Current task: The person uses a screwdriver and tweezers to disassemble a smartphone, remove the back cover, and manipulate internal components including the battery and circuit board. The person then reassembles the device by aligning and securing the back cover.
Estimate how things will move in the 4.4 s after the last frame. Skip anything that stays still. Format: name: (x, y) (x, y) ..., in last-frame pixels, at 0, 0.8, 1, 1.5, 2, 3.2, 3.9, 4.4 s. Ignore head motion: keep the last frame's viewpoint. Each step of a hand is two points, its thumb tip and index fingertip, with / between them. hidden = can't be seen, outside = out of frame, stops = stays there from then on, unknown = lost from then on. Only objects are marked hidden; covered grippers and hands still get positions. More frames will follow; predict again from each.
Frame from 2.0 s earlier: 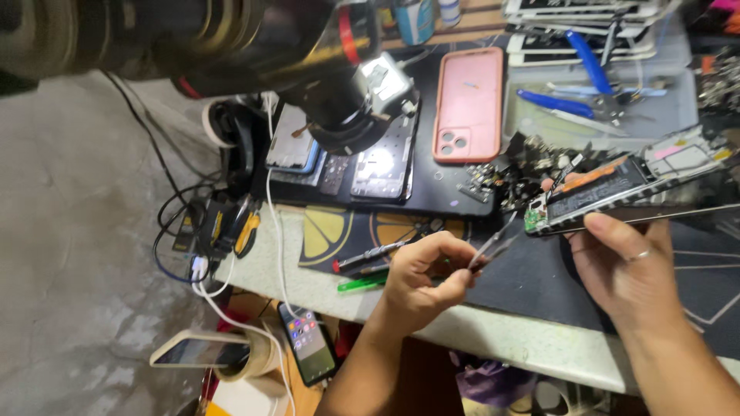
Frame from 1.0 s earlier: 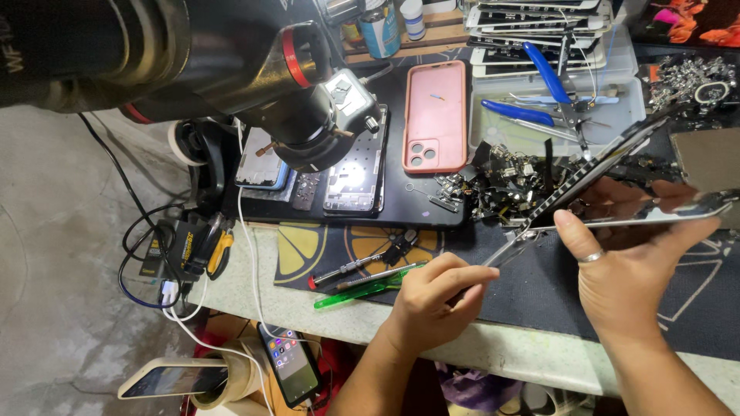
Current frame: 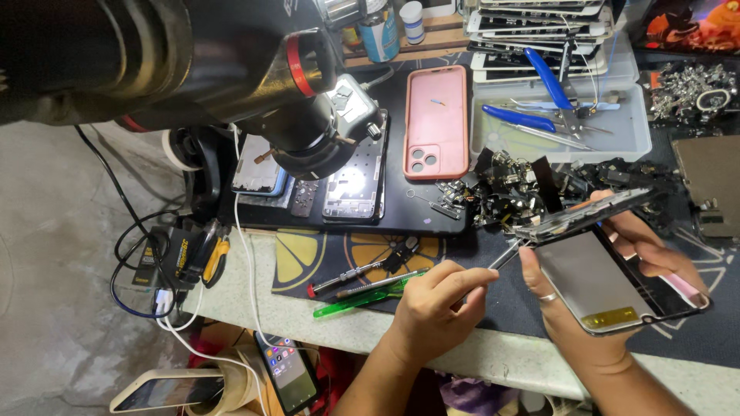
disassembled black smartphone: (599, 260) (576, 263) (567, 262) (573, 261) (566, 258) (566, 267) (583, 274) (582, 273)
metal tweezers: (498, 262) (483, 269) stops
left hand: (483, 288)/(491, 272) (475, 292)/(485, 273) (474, 290)/(481, 271) (478, 286)/(481, 265) (476, 284)/(481, 265) (476, 286)/(483, 268) (473, 289)/(480, 273) (469, 287)/(475, 275)
right hand: (520, 258)/(599, 207) (506, 256)/(610, 249) (497, 253)/(604, 247) (497, 254)/(609, 251) (493, 256)/(601, 254) (504, 258)/(561, 209) (504, 264)/(586, 208) (513, 272)/(576, 213)

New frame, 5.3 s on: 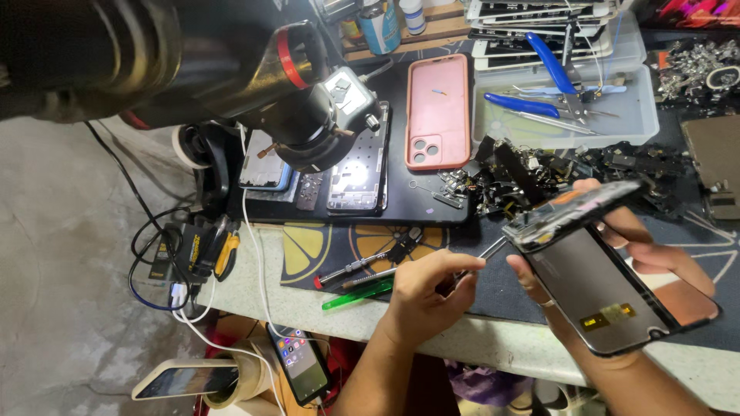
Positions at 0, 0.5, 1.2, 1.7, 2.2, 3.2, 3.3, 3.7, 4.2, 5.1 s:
disassembled black smartphone: (594, 266) (596, 266) (581, 248) (603, 262) (587, 261) (570, 263) (571, 261) (554, 243) (564, 255) (584, 274)
left hand: (472, 277)/(477, 262) (470, 278)/(479, 267) (479, 282)/(493, 269) (471, 271)/(475, 258) (465, 261)/(469, 245) (461, 259)/(469, 243) (462, 262)/(470, 244) (469, 269)/(473, 249) (464, 272)/(472, 246) (451, 262)/(459, 249)
right hand: (517, 272)/(587, 204) (561, 252)/(572, 203) (521, 260)/(604, 198) (546, 278)/(580, 195) (522, 269)/(581, 197) (506, 257)/(602, 238) (510, 273)/(569, 201) (505, 255)/(597, 229) (515, 261)/(575, 192) (609, 257)/(555, 224)

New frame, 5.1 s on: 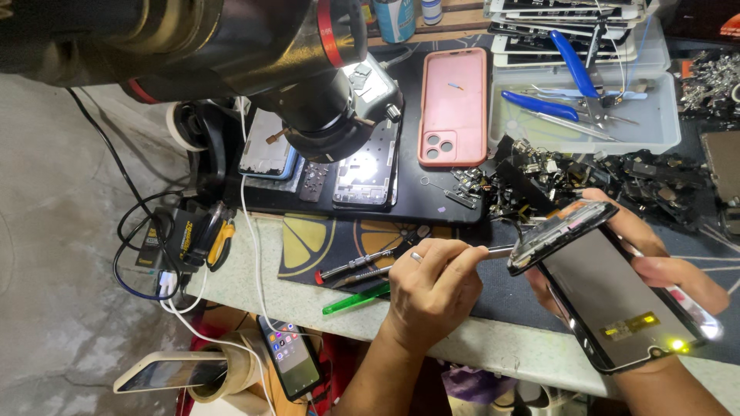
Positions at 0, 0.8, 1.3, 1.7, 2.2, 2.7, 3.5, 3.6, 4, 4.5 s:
disassembled black smartphone: (599, 277) (618, 278) (602, 262) (526, 257) (528, 264) (517, 278) (510, 283) (510, 281) (508, 284) (511, 279)
metal tweezers: (493, 252) (490, 257) (458, 243) (449, 276) (460, 259) (444, 266) (481, 262) (482, 257) (480, 264) hidden
left hand: (468, 260)/(479, 247) (466, 265)/(477, 250) (444, 262)/(436, 254) (496, 281)/(507, 273) (487, 284)/(499, 278) (450, 292)/(444, 276) (457, 268)/(474, 259) (455, 266)/(474, 256) (461, 268)/(465, 266) (461, 282)/(449, 289)
right hand: (628, 261)/(570, 225) (579, 240)/(576, 214) (537, 255)/(564, 214) (495, 277)/(566, 240) (585, 308)/(542, 252) (545, 317)/(536, 244) (533, 328)/(525, 248) (535, 329)/(525, 250) (531, 326)/(524, 249) (534, 321)/(527, 243)

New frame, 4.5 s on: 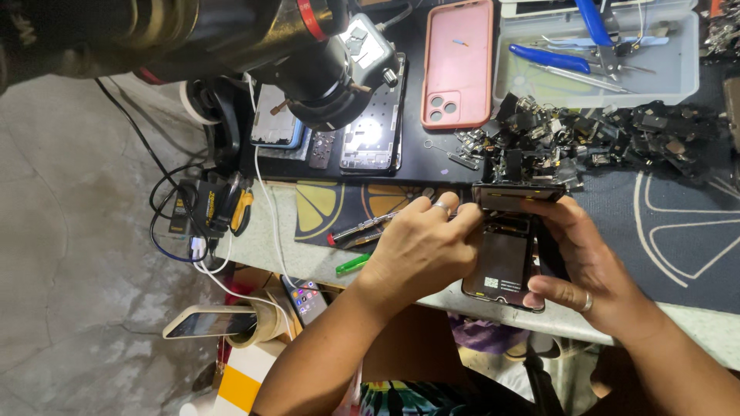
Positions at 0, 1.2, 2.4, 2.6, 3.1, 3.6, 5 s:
left hand: (458, 245)/(446, 252) (457, 239)/(449, 245) (470, 237)/(463, 233) (465, 239)/(455, 240) (456, 235)/(462, 222) (459, 236)/(455, 229) (459, 238)/(450, 237)
right hand: (529, 281)/(526, 205) (524, 287)/(522, 206) (527, 290)/(528, 205) (529, 290)/(528, 206) (520, 295)/(524, 207) stops

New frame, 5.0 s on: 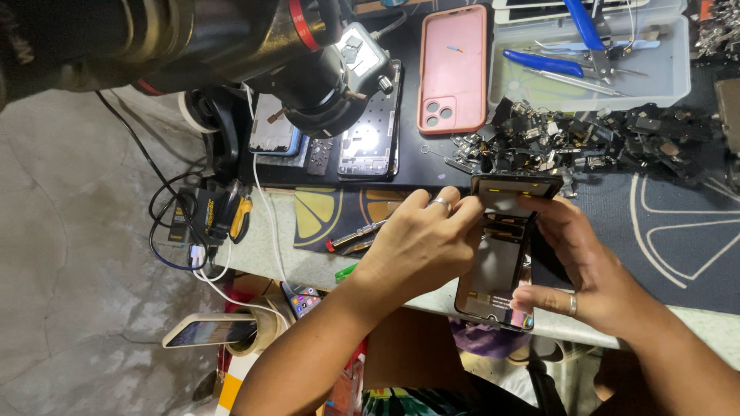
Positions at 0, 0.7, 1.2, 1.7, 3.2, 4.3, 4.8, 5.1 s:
disassembled black smartphone: (503, 245) (500, 245) (502, 242) (502, 239) (495, 227) (489, 251) (494, 249) (513, 217)
metal tweezers: hidden hidden hidden (408, 234) (432, 316) (432, 308) (432, 307) (435, 295)
left hand: (459, 238)/(449, 238) (471, 244)/(469, 233) (468, 243)/(466, 237) (403, 254)/(401, 233) (451, 280)/(455, 268) (446, 273)/(456, 261) (445, 272)/(459, 260) (475, 259)/(465, 236)
right hand: (518, 294)/(526, 203) (512, 295)/(522, 202) (510, 299)/(522, 199) (505, 288)/(528, 192) (505, 235)/(528, 183) (514, 298)/(494, 214) (501, 263)/(491, 231) (500, 240)/(498, 209)

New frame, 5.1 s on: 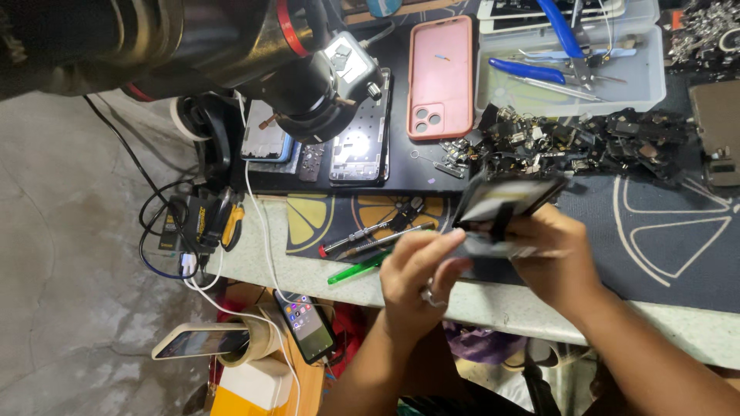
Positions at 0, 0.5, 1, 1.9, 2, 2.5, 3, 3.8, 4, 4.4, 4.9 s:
disassembled black smartphone: (503, 216) (608, 156) (606, 149) (606, 145) (609, 147) (644, 199) (600, 271) (551, 255) (535, 260) (540, 253) (517, 259)
metal tweezers: (429, 294) (420, 170) (471, 180) (485, 201) (488, 202) (500, 208) (522, 236) (378, 212) (374, 219) (355, 237) (367, 235)
left hand: (466, 257)/(456, 235) (420, 166)/(468, 146) (502, 189)/(511, 192) (532, 227)/(521, 163) (549, 252)/(529, 159) (540, 261)/(549, 191) (547, 294)/(555, 259) (372, 222)/(381, 205) (364, 224)/(370, 209) (322, 255)/(326, 247) (348, 264)/(357, 248)
right hand: (492, 240)/(489, 209) (567, 213)/(577, 205) (578, 200)/(569, 203) (569, 217)/(567, 232) (562, 222)/(560, 214) (573, 288)/(599, 244) (614, 299)/(608, 269) (570, 267)/(568, 253) (560, 272)/(556, 258) (550, 264)/(562, 257) (520, 275)/(536, 258)

